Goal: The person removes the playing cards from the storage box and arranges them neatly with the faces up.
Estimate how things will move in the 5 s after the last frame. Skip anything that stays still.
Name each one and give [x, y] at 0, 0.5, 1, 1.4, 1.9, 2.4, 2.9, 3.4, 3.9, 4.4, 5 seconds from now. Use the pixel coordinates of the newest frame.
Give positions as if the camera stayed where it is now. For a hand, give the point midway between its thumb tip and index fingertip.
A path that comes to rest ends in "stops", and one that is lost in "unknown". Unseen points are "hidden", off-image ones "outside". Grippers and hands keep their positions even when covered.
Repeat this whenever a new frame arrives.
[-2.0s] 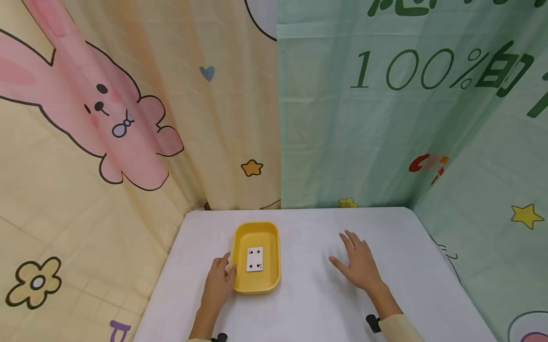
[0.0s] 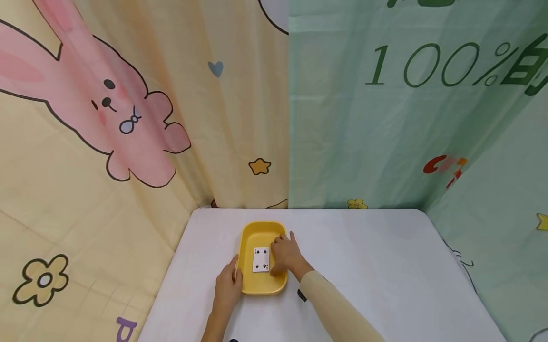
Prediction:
four of spades playing card: [261, 259] [261, 259] [260, 255] [269, 247] [298, 237] [306, 250] stops
right hand: [269, 261] [261, 261] [261, 258] [271, 249] [300, 240] [307, 252] [306, 256] [306, 256] [308, 256] [304, 240] [266, 241]

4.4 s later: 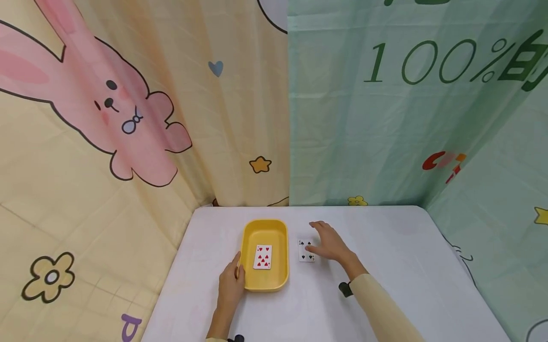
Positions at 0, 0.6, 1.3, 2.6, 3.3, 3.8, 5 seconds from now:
seven of hearts playing card: [263, 256] [263, 256] [263, 256] [263, 254] [291, 241] [326, 244] [326, 249]
right hand: [305, 237] [268, 238] [261, 257] [261, 257] [289, 244] [326, 246] [326, 252]

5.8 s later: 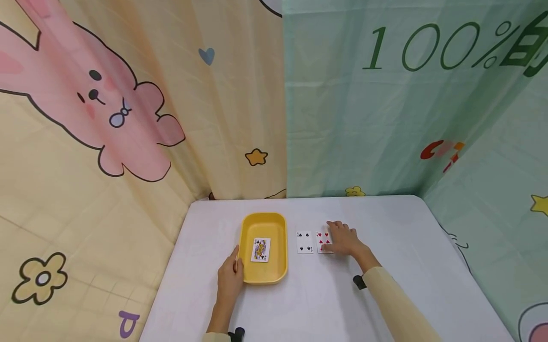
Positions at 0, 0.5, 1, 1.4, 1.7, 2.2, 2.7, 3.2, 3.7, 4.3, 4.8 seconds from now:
queen of spades playing card: [260, 250] [260, 250] [260, 250] [260, 250] [260, 250] [260, 250] [260, 250] [259, 249] [262, 246] [301, 225] [338, 230]
right hand: [323, 236] [306, 220] [271, 229] [261, 242] [256, 249] [257, 252] [257, 253] [255, 252] [260, 248] [301, 227] [338, 231]

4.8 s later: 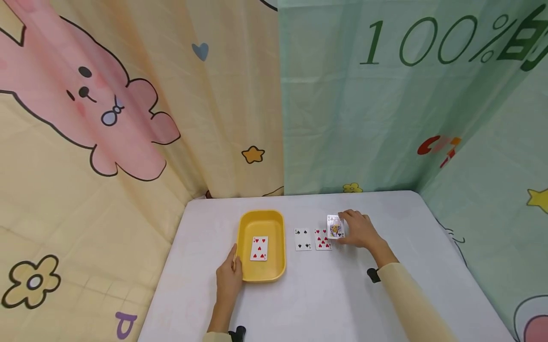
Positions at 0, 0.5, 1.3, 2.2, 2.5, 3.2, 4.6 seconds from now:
queen of spades playing card: [336, 227] [344, 237] stops
right hand: [336, 228] [344, 237] [342, 239] [332, 225] [310, 220] [262, 233] [257, 250]

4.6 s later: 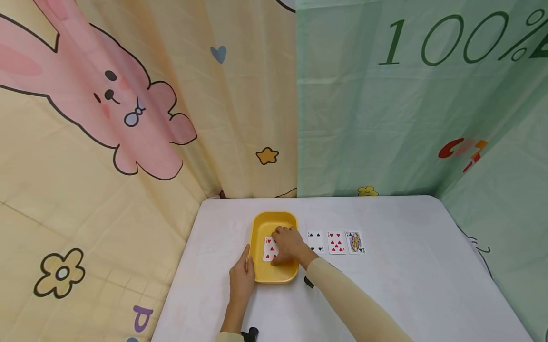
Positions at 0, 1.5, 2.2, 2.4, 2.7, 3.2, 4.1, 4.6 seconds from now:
five of hearts playing card: [271, 249] [367, 233] [372, 242] stops
right hand: [270, 252] [367, 235] [373, 244] [374, 243] [373, 243] [377, 241] [322, 224] [280, 232]

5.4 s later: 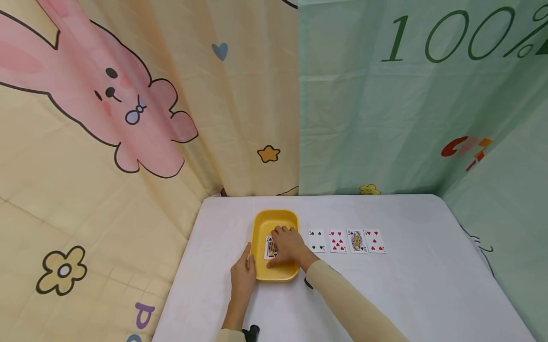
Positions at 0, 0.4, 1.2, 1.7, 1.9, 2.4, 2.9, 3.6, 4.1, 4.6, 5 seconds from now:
king of spades playing card: [271, 247] [272, 247] [274, 244] [297, 235] [308, 239] [319, 260] [321, 269] stops
right hand: [267, 250] [268, 250] [269, 246] [294, 237] [305, 240] [316, 263] [318, 271] [318, 271] [324, 257] [306, 232] [277, 227]

